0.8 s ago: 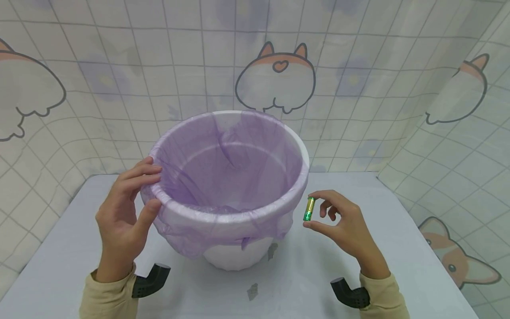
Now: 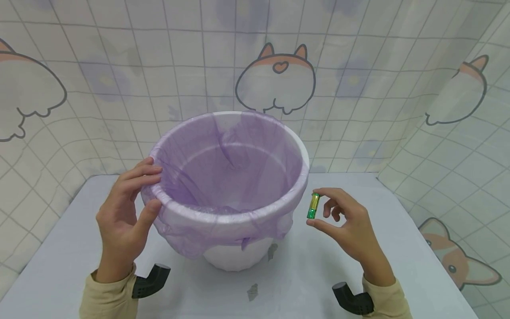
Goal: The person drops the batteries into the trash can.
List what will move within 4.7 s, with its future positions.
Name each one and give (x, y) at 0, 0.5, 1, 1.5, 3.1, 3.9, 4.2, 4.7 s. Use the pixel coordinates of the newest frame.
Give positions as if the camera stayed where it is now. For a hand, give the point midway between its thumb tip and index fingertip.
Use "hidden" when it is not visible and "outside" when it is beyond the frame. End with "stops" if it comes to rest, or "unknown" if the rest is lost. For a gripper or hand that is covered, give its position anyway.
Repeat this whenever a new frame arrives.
green and gold battery: (313, 206) (317, 200) (319, 197) (320, 189) (305, 171) hidden hidden hidden
right hand: (308, 206) (312, 203) (315, 199) (317, 192) (303, 174) (298, 174) (301, 175) (305, 177)

